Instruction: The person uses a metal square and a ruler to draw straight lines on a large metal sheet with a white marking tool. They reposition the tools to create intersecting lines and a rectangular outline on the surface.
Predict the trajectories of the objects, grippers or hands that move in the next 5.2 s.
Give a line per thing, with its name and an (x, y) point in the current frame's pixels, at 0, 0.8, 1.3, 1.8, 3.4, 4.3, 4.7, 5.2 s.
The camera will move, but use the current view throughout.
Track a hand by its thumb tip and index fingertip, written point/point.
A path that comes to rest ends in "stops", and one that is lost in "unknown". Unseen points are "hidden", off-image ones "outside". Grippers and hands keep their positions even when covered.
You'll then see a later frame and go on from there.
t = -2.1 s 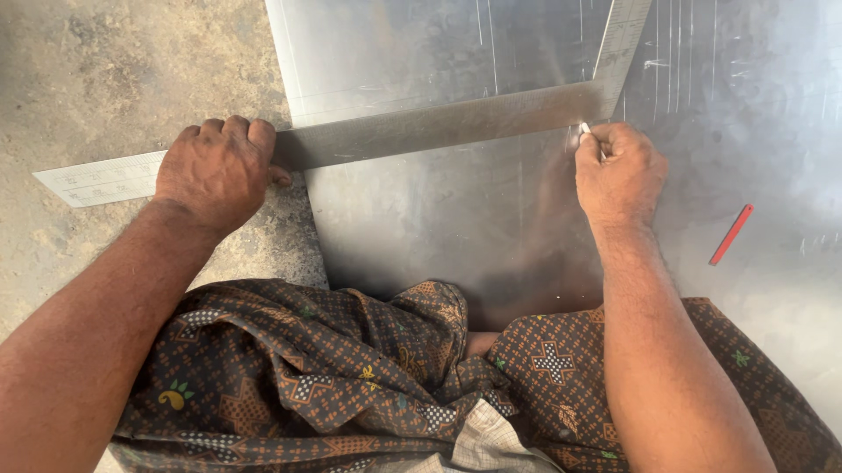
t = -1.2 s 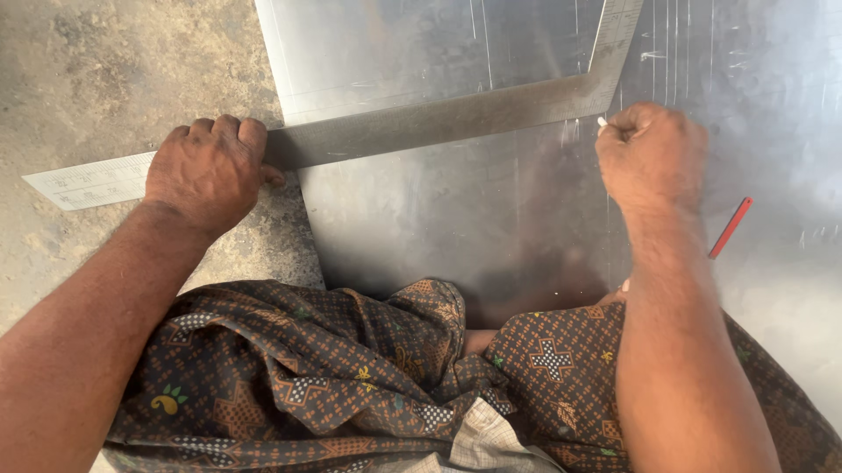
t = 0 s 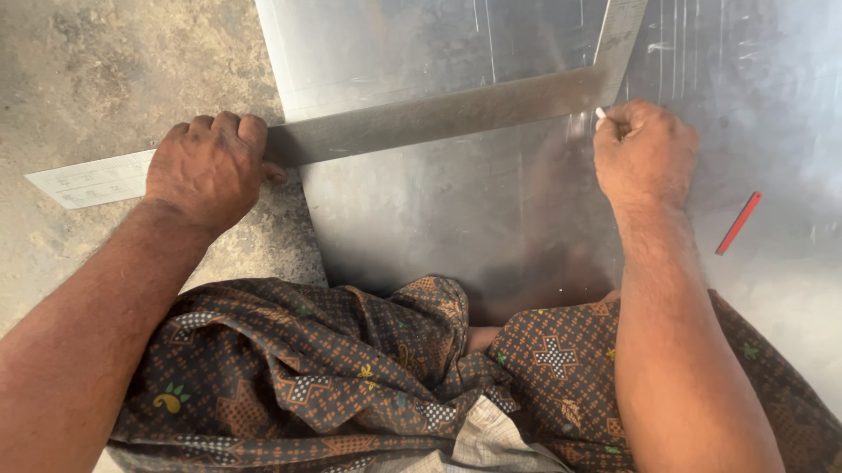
L-shaped metal square: (405, 125) (409, 123) (375, 122) (371, 124) (374, 125) outside outside outside
white chalk marking stick: (601, 116) (622, 88) (625, 95) (612, 103) (632, 112) hidden hidden (749, 367)
left hand: (278, 172)/(233, 147) (288, 175)/(247, 142) (243, 170)/(196, 130) (237, 166)/(193, 128) (238, 167)/(194, 129) (137, 251)/(7, 210) outside outside
right hand: (605, 121)/(606, 119) (622, 101)/(625, 94) (624, 84)/(624, 78) (609, 95)/(609, 90) (606, 98)/(603, 105) outside (710, 311)/(703, 303) (707, 345)/(704, 340)

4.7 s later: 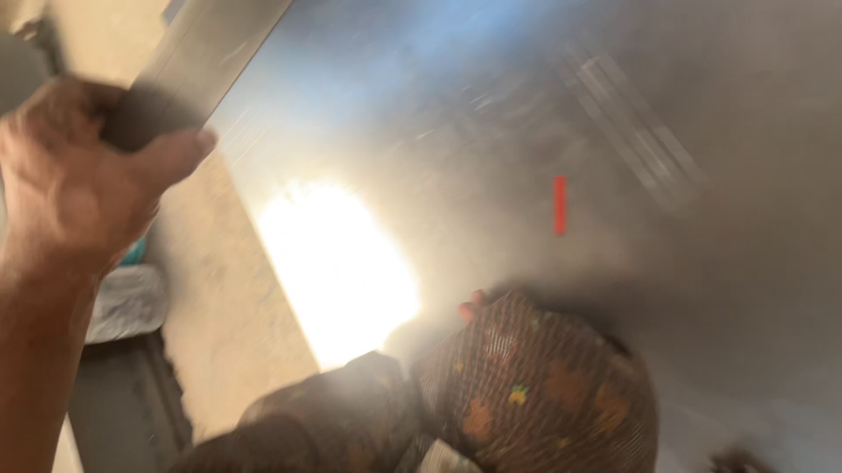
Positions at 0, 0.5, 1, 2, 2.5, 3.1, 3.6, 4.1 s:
L-shaped metal square: (230, 26) (373, 167) (231, 149) (349, 212) (342, 216) (338, 217) (336, 216) (330, 217)
white chalk marking stick: hidden (797, 366) (627, 75) (391, 285) (396, 295) (397, 291) (379, 276) (324, 259)
left hand: (204, 145)/(150, 113) (326, 240)/(273, 208) (199, 266)/(135, 243) (308, 275)/(288, 263) stops
right hand: (651, 300)/(653, 293) (719, 346)/(727, 342) (627, 127)/(646, 114) (384, 286)/(401, 284) (389, 297)/(405, 295) (390, 295)/(405, 286) (370, 279)/(383, 269) (322, 265)/(331, 261)

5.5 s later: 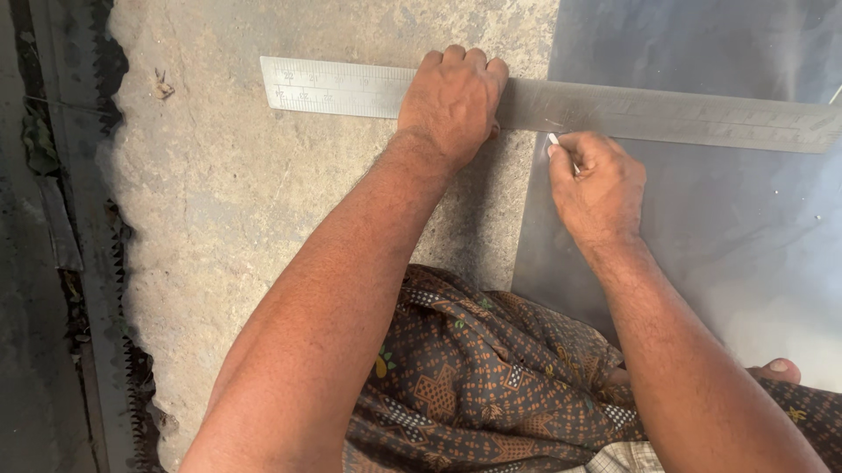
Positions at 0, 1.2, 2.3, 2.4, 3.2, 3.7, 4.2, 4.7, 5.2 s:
white chalk marking stick: (558, 145) (591, 153) (567, 182) (570, 175) (603, 163) (805, 189) (799, 179) (777, 190) hidden
left hand: (495, 129)/(478, 84) (495, 134)/(472, 89) (492, 131)/(471, 86) (494, 131)/(472, 87) (493, 131)/(473, 85) (486, 135)/(468, 85) (478, 124)/(466, 70) (469, 120)/(458, 69) (473, 117)/(458, 70)
right hand: (556, 152)/(559, 150) (593, 160)/(593, 167) (573, 184)/(574, 181) (579, 175)/(585, 176) (614, 172)/(621, 172) (797, 159)/(789, 167) (783, 159)/(775, 166) (762, 166)/(755, 173) (751, 163)/(746, 170)

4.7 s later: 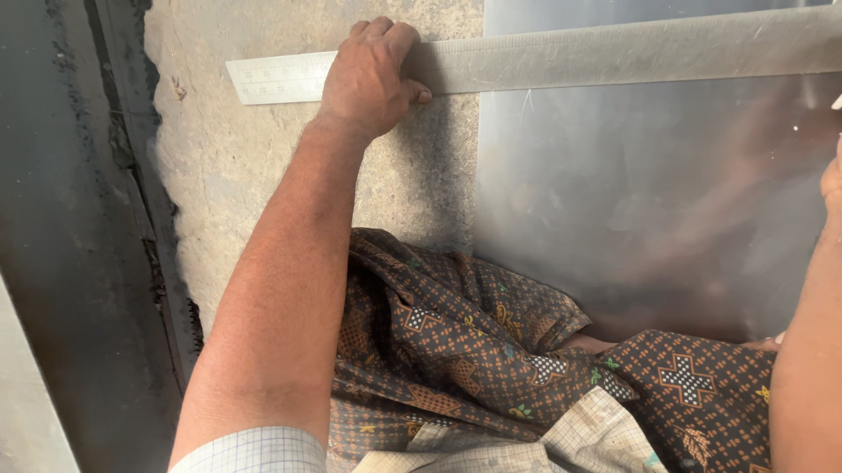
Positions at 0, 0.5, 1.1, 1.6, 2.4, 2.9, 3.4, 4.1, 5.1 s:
L-shaped metal square: (566, 58) (569, 59) (560, 55) (562, 61) (545, 70) (545, 78) (545, 79) (543, 83) (561, 74)
white chalk marking stick: (837, 102) hidden hidden outside (802, 78) (798, 90) (799, 91) (797, 99) outside
left hand: (429, 95)/(406, 49) (432, 91)/(406, 50) (432, 88)/(400, 47) (421, 96)/(401, 58) (415, 109)/(388, 71) (413, 113)/(388, 71) (413, 116)/(388, 78) (413, 117)/(389, 78) (416, 109)/(396, 71)
right hand: (803, 74)/(802, 86) (791, 74)/(791, 85) (787, 73)/(786, 85) (815, 64)/(815, 77) (806, 84)/(801, 92) (804, 94)/(795, 103) (805, 90)/(803, 97) (806, 99)/(804, 106) outside

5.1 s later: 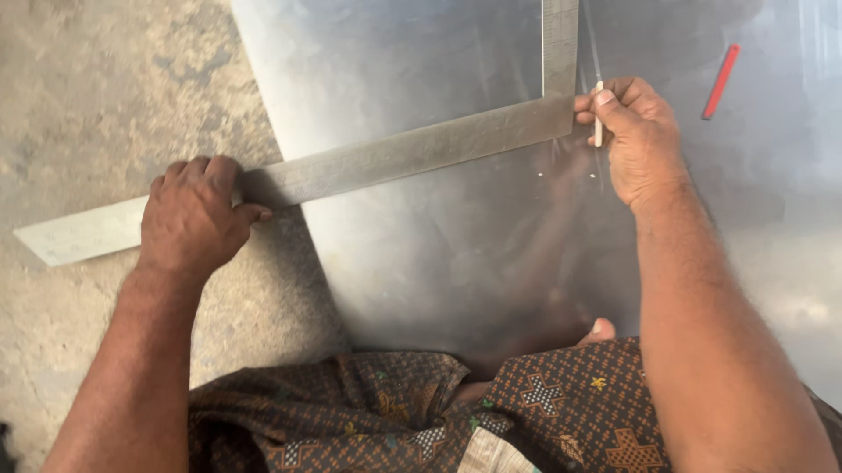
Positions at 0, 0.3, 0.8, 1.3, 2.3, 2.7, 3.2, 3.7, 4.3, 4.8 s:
L-shaped metal square: (384, 158) (401, 155) (406, 152) (409, 152) (404, 155) stops
white chalk marking stick: (599, 113) (606, 108) (611, 107) (613, 105) (621, 92) (582, 142) (565, 149) (559, 143) (565, 141) (555, 143)
left hand: (264, 213)/(231, 184) (278, 218)/(243, 187) (284, 217)/(244, 180) (287, 218)/(247, 194) (287, 217)/(243, 194) stops
right hand: (600, 94)/(598, 96) (609, 84)/(607, 88) (616, 81)/(611, 87) (616, 81)/(612, 87) (621, 97)/(631, 97) (584, 150)/(586, 139) (568, 153)/(569, 158) (563, 149)/(566, 154) (570, 147)/(569, 144) (559, 148)/(559, 151)

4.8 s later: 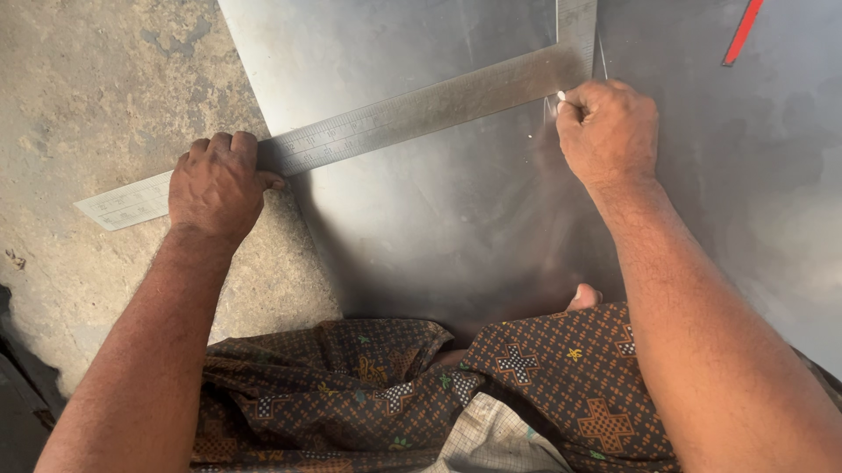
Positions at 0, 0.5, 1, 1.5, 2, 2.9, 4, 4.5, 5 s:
white chalk marking stick: (563, 97) (576, 94) (569, 102) (581, 101) (576, 98) (570, 98) (581, 91) (589, 102) (648, 108)
right hand: (568, 103)/(567, 107) (577, 101)/(580, 98) (578, 109)/(574, 116) (586, 104)/(590, 106) (580, 103)/(584, 111) (575, 100)/(575, 110) (588, 100)/(585, 103) (594, 108)/(591, 107) (662, 114)/(656, 106)

